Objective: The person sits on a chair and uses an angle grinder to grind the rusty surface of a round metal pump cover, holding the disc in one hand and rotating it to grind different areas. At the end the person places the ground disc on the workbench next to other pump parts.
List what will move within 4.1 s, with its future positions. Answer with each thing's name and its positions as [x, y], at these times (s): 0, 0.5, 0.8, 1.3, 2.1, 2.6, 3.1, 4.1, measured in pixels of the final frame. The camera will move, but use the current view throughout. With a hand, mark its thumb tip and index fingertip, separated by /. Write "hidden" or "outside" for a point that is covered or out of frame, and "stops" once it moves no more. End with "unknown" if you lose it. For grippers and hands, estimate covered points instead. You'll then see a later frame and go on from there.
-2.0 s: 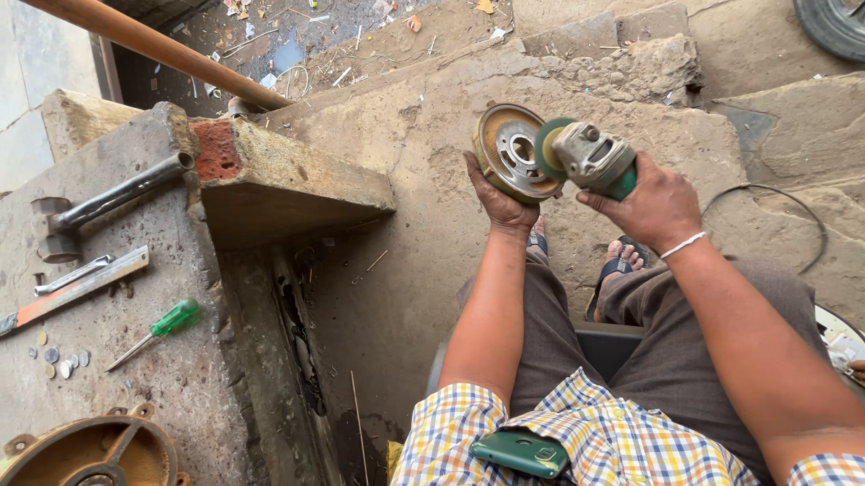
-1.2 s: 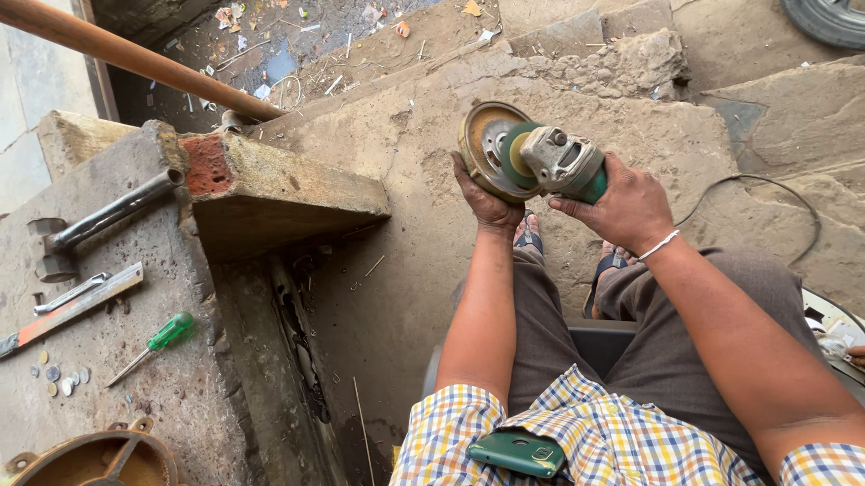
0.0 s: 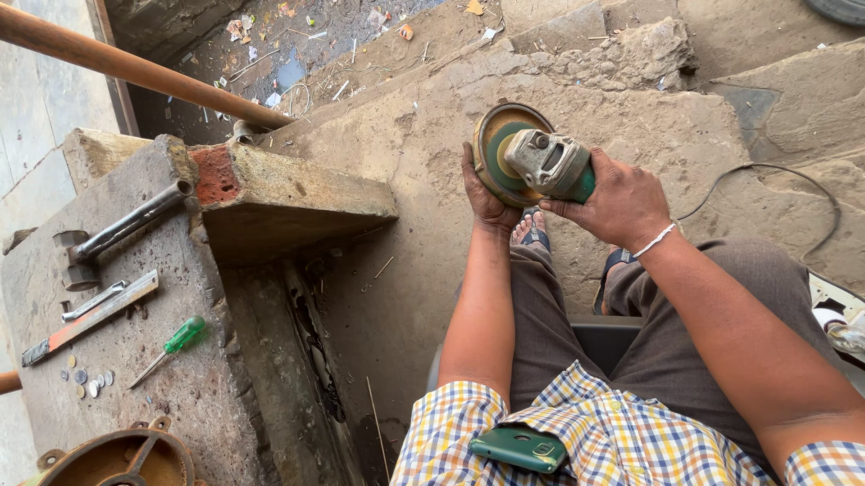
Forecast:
round rusty metal pump cover with slotted hub: [515, 154] [514, 155] [510, 155] [516, 154] [530, 158] [537, 158] [541, 160] [526, 152]
green angle grinder: [569, 175] [571, 181] [577, 182] [586, 164] [590, 157] stops
left hand: [463, 148]/[507, 130] [456, 150]/[502, 132] [453, 154]/[496, 133] [461, 149]/[507, 131] [476, 147]/[524, 131] [483, 144]/[534, 130] [489, 142]/[539, 129] [472, 146]/[515, 125]
right hand: [540, 211]/[580, 160] [543, 216]/[584, 170] [552, 216]/[592, 169] [552, 202]/[606, 165] [558, 191]/[609, 153] [558, 193]/[608, 153] [557, 191]/[609, 151] [564, 188]/[617, 150]

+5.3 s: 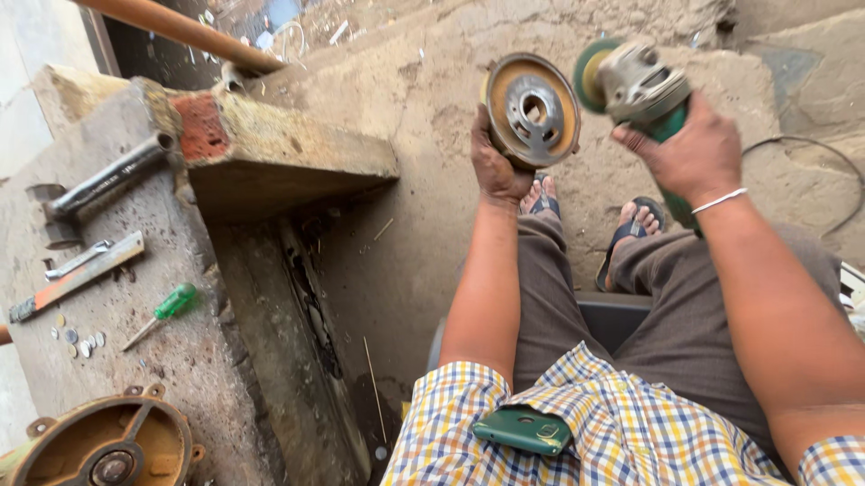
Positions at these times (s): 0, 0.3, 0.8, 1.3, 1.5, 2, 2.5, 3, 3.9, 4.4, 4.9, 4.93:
round rusty metal pump cover with slotted hub: [531, 111] [540, 111] [537, 111] [542, 110] [542, 109] [543, 111] [531, 109] [533, 110] [524, 112] [520, 115] stops
green angle grinder: [658, 108] [633, 115] [626, 118] [624, 115] [625, 113] [619, 115] [607, 126] [612, 116] [734, 84] [727, 91] [687, 117] [688, 117]
left hand: [474, 113]/[508, 90] [494, 107]/[525, 89] [496, 108]/[529, 90] [512, 113]/[521, 86] [513, 112]/[521, 87] [508, 107]/[524, 85] [486, 110]/[514, 87] [482, 111]/[512, 86] [471, 110]/[497, 85] [470, 110]/[496, 88] stops
right hand: [611, 140]/[675, 110] [590, 148]/[656, 109] [587, 147]/[646, 115] [585, 144]/[643, 114] [584, 143]/[644, 112] [577, 148]/[635, 113] [570, 156]/[626, 120] [577, 147]/[635, 113] [753, 67]/[711, 60] [752, 64]/[707, 61] [687, 77]/[667, 94] [686, 78]/[667, 94]

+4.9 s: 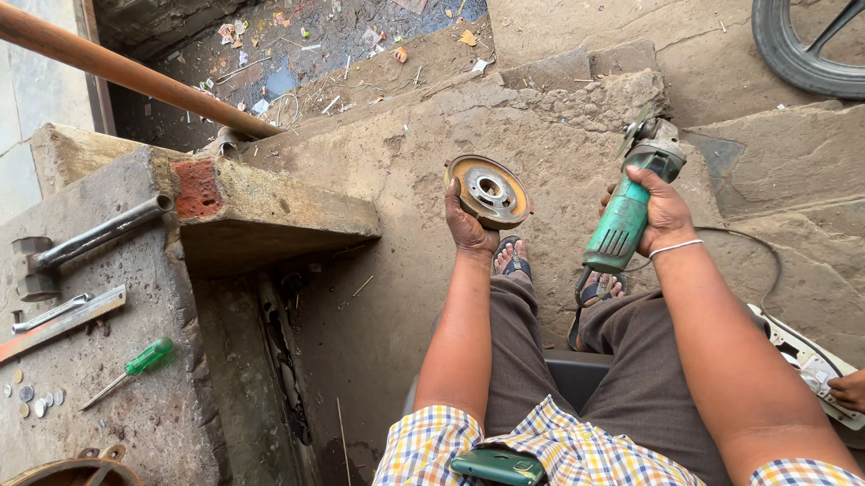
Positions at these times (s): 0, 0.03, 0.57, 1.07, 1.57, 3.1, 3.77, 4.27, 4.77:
round rusty metal pump cover with slotted hub: [488, 192] [489, 192] [491, 193] [491, 194] [498, 181] outside outside stops
green angle grinder: [634, 196] [635, 196] [635, 193] [637, 192] [637, 192] hidden hidden hidden [663, 239]
left hand: [452, 182]/[464, 165] [452, 181]/[466, 165] [454, 181]/[469, 166] [449, 182]/[466, 166] [450, 182]/[473, 160] outside outside outside outside

